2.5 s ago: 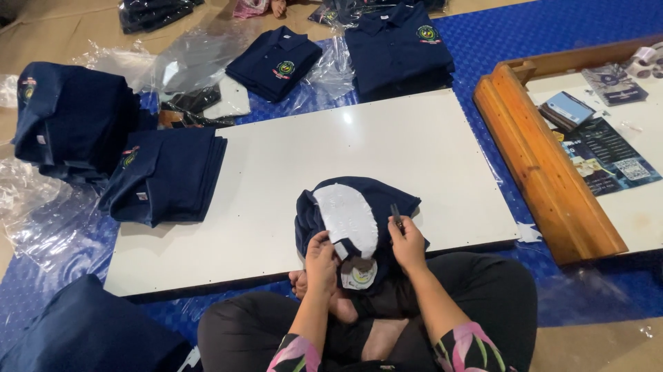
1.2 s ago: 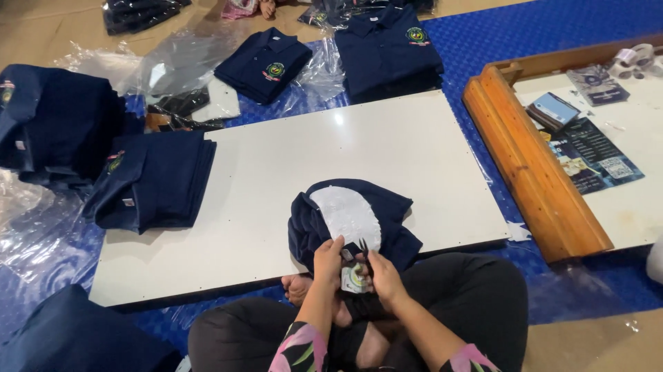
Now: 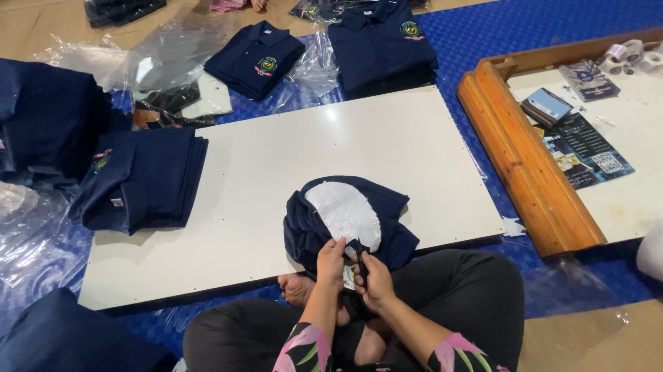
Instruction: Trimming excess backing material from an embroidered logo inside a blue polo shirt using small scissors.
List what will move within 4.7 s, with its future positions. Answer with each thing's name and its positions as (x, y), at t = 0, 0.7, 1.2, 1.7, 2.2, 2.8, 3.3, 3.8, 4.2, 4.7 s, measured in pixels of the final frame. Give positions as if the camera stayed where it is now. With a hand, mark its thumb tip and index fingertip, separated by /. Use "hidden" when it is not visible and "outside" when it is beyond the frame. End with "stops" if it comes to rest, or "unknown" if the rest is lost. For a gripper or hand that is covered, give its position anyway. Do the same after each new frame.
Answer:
small black scissors: (362, 258) (360, 254) (361, 254) (367, 246) (368, 247) (365, 249) stops
left hand: (342, 240)/(348, 243) (349, 244)/(346, 238) (352, 244)/(349, 237) (358, 244)/(352, 239) (349, 234)/(348, 233) (350, 235)/(346, 236) (350, 236)/(346, 236) (348, 241)/(344, 239) (348, 244)/(344, 241) (341, 243)/(338, 236)
right hand: (366, 252)/(355, 259) (367, 254)/(356, 261) (367, 251)/(358, 258) (358, 251)/(371, 244) (364, 247)/(368, 249) (367, 248)/(362, 257) stops

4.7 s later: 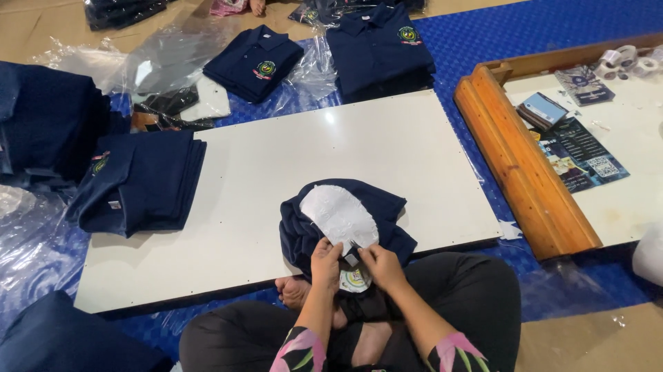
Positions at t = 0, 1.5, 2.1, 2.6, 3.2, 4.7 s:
left hand: (340, 244)/(336, 237) (339, 239)/(332, 238) (336, 243)/(330, 246) (336, 243)/(331, 242) (337, 240)/(336, 234) (344, 245)/(322, 223)
right hand: (360, 250)/(364, 261) (353, 251)/(363, 245) (352, 250)/(364, 247) (354, 245)/(362, 247) (367, 245)/(368, 255) (357, 254)/(358, 242)

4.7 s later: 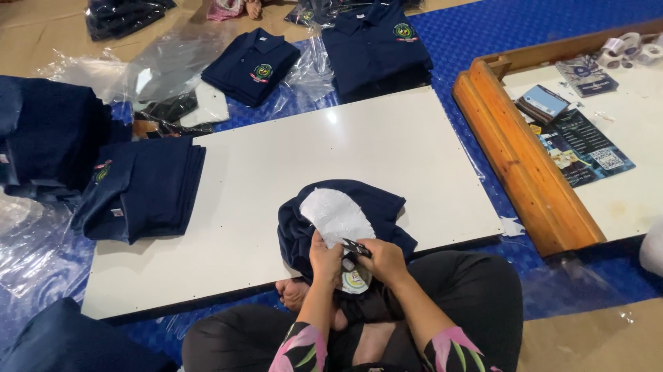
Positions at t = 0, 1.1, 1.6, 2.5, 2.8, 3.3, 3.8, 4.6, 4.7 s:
left hand: (343, 247)/(321, 227) (347, 241)/(336, 244) (349, 244)/(341, 244) (343, 245)/(338, 235) (347, 243)/(344, 237) (347, 244)/(343, 238) (351, 249)/(348, 244) (349, 255)/(346, 251) (332, 246)/(327, 249)
right hand: (356, 256)/(357, 245) (357, 250)/(359, 258) (353, 250)/(363, 251) (355, 257)/(365, 257) (356, 253)/(366, 253) (355, 253)/(366, 249) (353, 249)/(363, 244) stops

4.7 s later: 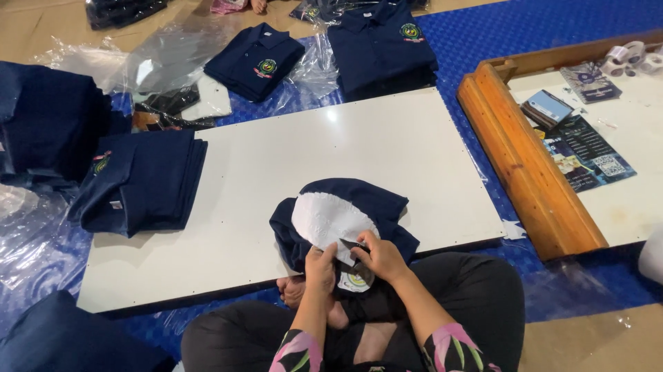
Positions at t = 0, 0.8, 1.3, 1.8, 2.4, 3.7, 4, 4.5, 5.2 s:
left hand: (334, 242)/(330, 246) (333, 243)/(324, 234) (337, 245)/(328, 236) (340, 248)/(335, 240) (330, 245)/(324, 234) (328, 247)/(310, 228) (331, 248)/(314, 229) (336, 243)/(336, 237) (340, 246)/(339, 239)

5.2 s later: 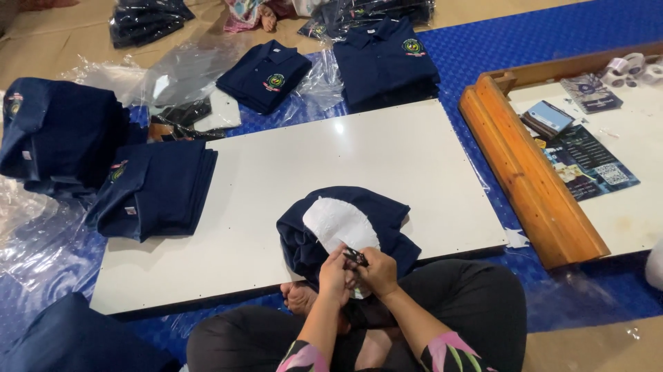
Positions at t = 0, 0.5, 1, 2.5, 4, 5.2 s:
small black scissors: (355, 256) (393, 231) (376, 275) (368, 269) (360, 275) (352, 273)
left hand: (343, 252)/(342, 245) (344, 254)/(347, 256) (349, 255)/(351, 258) (344, 249)/(344, 255) (336, 263)/(334, 262) (340, 265)/(336, 261)
right hand: (348, 262)/(359, 256) (390, 235)/(381, 249) (375, 264)/(368, 281) (370, 259)/(361, 279) (362, 268)/(361, 287) (355, 265)/(351, 282)

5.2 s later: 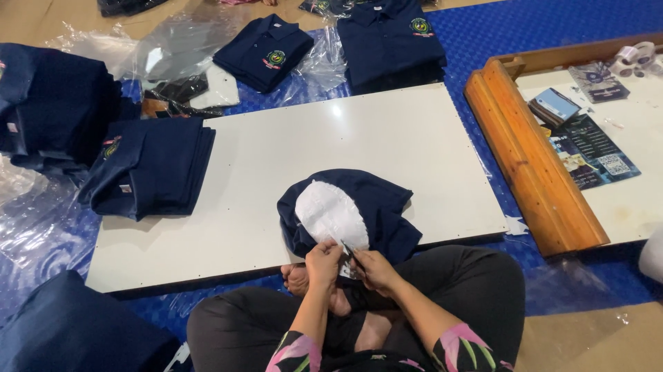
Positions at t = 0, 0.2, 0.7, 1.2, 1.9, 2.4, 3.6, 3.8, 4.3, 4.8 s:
small black scissors: (352, 256) (358, 253) (357, 256) (354, 255) (358, 255) (359, 260) (356, 249) (367, 249) (362, 237) (361, 236)
right hand: (356, 248)/(351, 265) (360, 244)/(356, 261) (359, 247)/(355, 265) (358, 249)/(356, 270) (361, 246)/(354, 265) (362, 255)/(358, 271) (356, 246)/(357, 264) (375, 248)/(380, 265) (367, 235)/(375, 245) (365, 233)/(373, 245)

